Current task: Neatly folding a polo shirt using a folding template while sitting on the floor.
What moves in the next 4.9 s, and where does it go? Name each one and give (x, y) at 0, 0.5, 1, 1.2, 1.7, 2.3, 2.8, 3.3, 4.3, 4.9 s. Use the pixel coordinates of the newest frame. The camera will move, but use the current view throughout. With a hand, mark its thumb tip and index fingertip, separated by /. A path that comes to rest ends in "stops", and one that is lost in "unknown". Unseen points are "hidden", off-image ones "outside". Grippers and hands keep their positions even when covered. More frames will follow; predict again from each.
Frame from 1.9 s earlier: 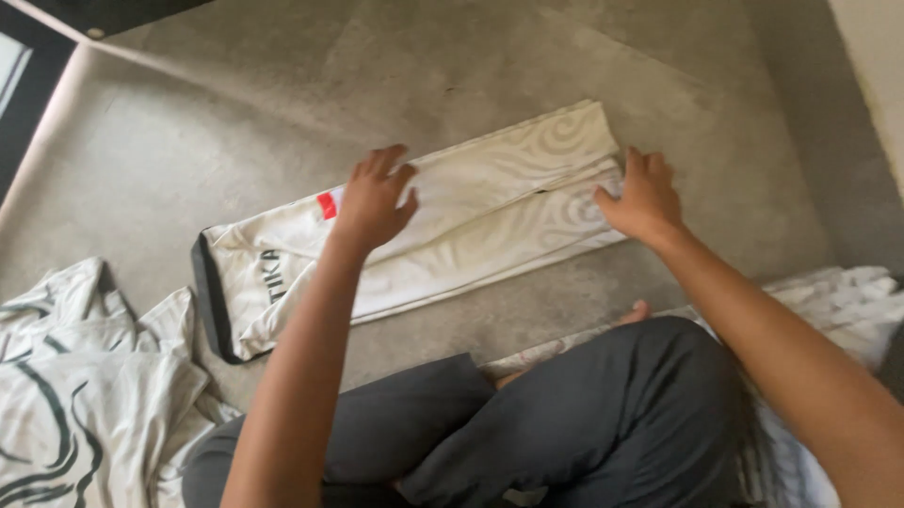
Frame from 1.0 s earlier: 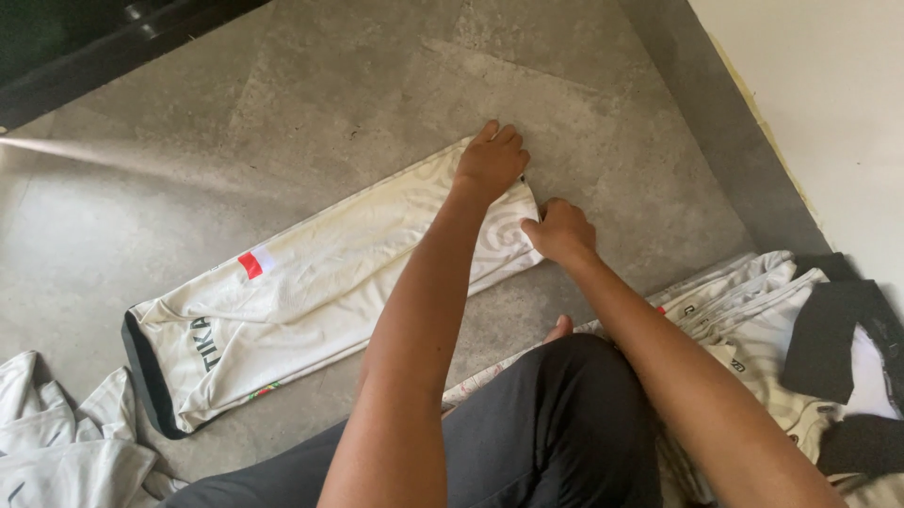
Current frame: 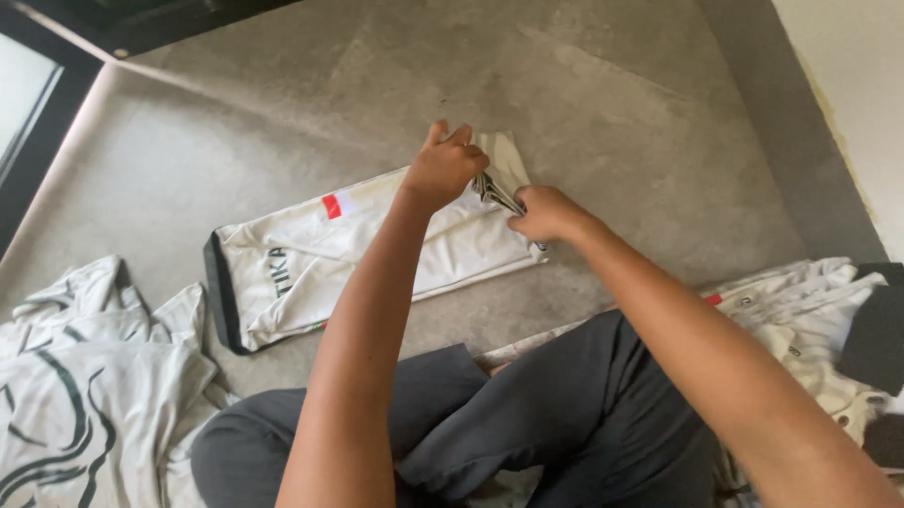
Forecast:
white polo shirt with dark collar: (388, 246) (363, 252) (358, 253) stops
left hand: (468, 162)/(474, 169) (367, 207)/(376, 210) (367, 212)/(369, 202) (413, 215)/(398, 189) (417, 222)/(384, 190) (422, 227)/(386, 190) (420, 221)/(381, 190) (423, 225)/(385, 195) (440, 310)/(435, 265) (406, 283)/(388, 261)
right hand: (509, 221)/(519, 212) (400, 259)/(413, 253) (387, 258)/(401, 257) (425, 220)/(423, 205) (413, 218)/(401, 193) (387, 226)/(382, 194) (453, 160)/(480, 126) (429, 264)/(427, 219) (439, 260)/(443, 214) (435, 255)/(441, 211)

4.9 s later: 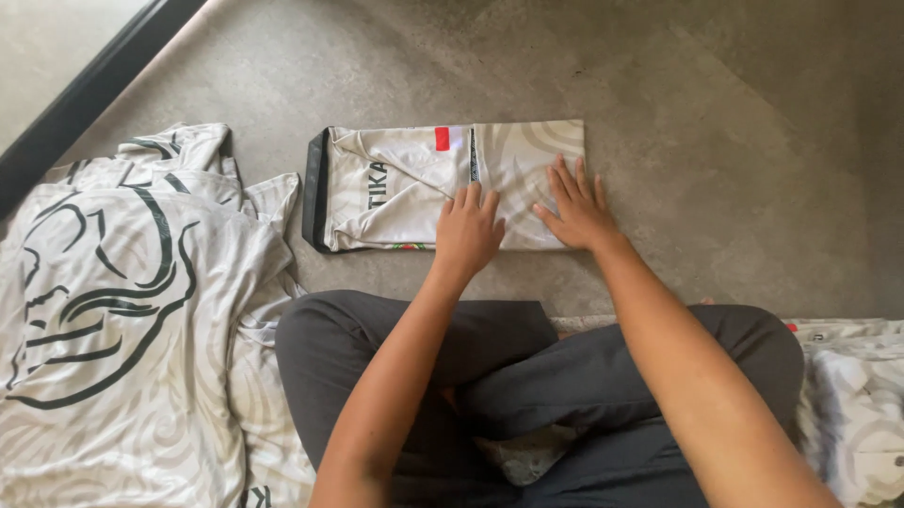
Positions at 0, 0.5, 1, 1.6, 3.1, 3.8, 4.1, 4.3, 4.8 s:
white polo shirt with dark collar: (449, 188) (449, 188) (456, 187) (552, 188) (494, 182) (479, 184) (484, 176) (501, 180) (498, 177)
left hand: (501, 226)/(491, 201) (487, 226)/(488, 182) (492, 225)/(492, 179) (424, 175)/(402, 177) (412, 193)/(406, 186) (531, 249)/(522, 226) (493, 234)/(477, 216) (473, 227)/(457, 203) (457, 229)/(435, 227)
right hand: (534, 209)/(550, 170) (579, 192)/(605, 173) (577, 189)/(571, 168) (676, 191)/(665, 174) (446, 179)/(446, 172) (529, 141)/(523, 116) (549, 185)/(571, 185) (539, 232)/(564, 240) (544, 222)/(568, 215)

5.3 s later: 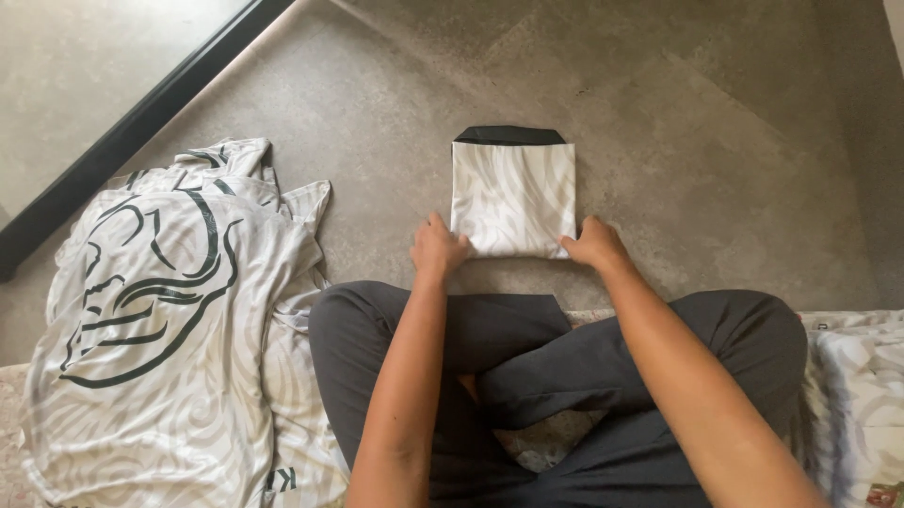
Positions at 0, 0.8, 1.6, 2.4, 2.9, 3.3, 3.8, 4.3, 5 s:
white polo shirt with dark collar: (514, 193) (512, 188) (512, 188) (512, 188) (513, 191) (515, 200) (517, 204) (518, 211) (516, 218)
left hand: (463, 238)/(440, 226) (529, 232)/(522, 183) (533, 217)/(519, 179) (498, 184)/(489, 159) (467, 238)/(449, 242) (456, 244)/(449, 252) (458, 232)/(460, 242) (454, 232)/(453, 240) (456, 218)/(452, 222)
right hand: (561, 240)/(585, 232) (493, 201)/(506, 166) (527, 166)/(542, 141) (561, 169)/(579, 151) (560, 226)/(586, 226) (564, 234)/(587, 237) (563, 222)/(581, 226) (568, 221)/(585, 226) (563, 206)/(580, 211)

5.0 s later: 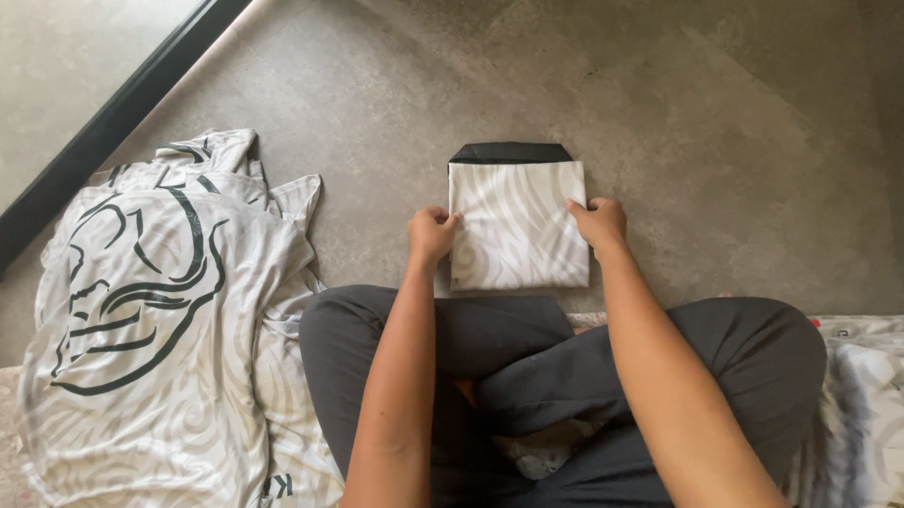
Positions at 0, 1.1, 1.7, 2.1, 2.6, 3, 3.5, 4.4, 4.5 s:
white polo shirt with dark collar: (518, 217) (516, 216) (516, 217) (516, 217) (520, 215) (518, 221) (539, 206) (509, 190) (507, 190)
left hand: (455, 216)/(450, 219) (455, 201)/(447, 204) (462, 196)/(450, 186) (539, 207)/(526, 193) (547, 157)/(536, 185) (533, 168)/(525, 189) (531, 171)/(537, 186) (439, 160)/(417, 165) (442, 176)/(419, 178)
right hand: (569, 202)/(587, 206) (543, 182)/(572, 179) (552, 184)/(565, 174) (543, 181)/(557, 172) (569, 147)/(543, 168) (563, 160)/(549, 184) (625, 145)/(596, 157) (575, 171)/(581, 176) (568, 183)/(580, 185)

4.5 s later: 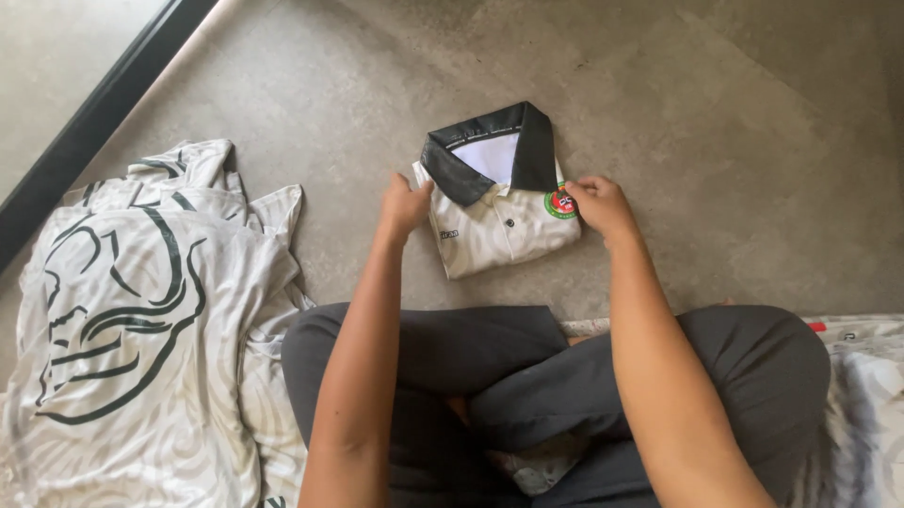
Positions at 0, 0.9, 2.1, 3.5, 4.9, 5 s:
white polo shirt with dark collar: (499, 193) (494, 198) (496, 199) (500, 216) (508, 195) (521, 186)
left hand: (430, 181)/(408, 182) (452, 217)/(456, 196) (487, 198)/(453, 166) (449, 221)/(430, 213) (459, 199)/(462, 159) (469, 192)/(472, 148)
right hand: (562, 184)/(575, 184) (549, 206)/(567, 191) (508, 203)/(535, 166) (544, 214)/(570, 191) (548, 195)/(550, 151) (565, 185)/(568, 137)

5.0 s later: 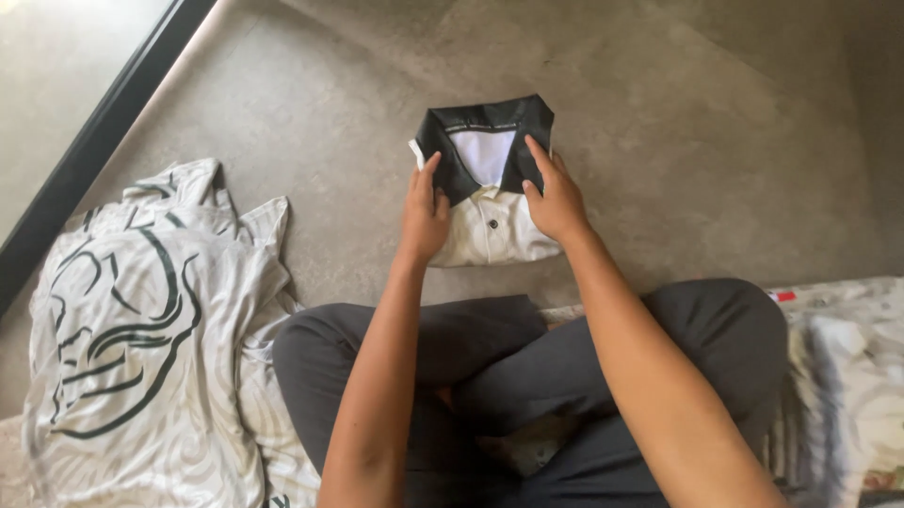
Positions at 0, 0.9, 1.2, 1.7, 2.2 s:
white polo shirt with dark collar: (487, 183) outside outside outside outside
left hand: (438, 193)/(437, 152) outside outside outside outside
right hand: (528, 180)/(527, 134) outside outside outside outside

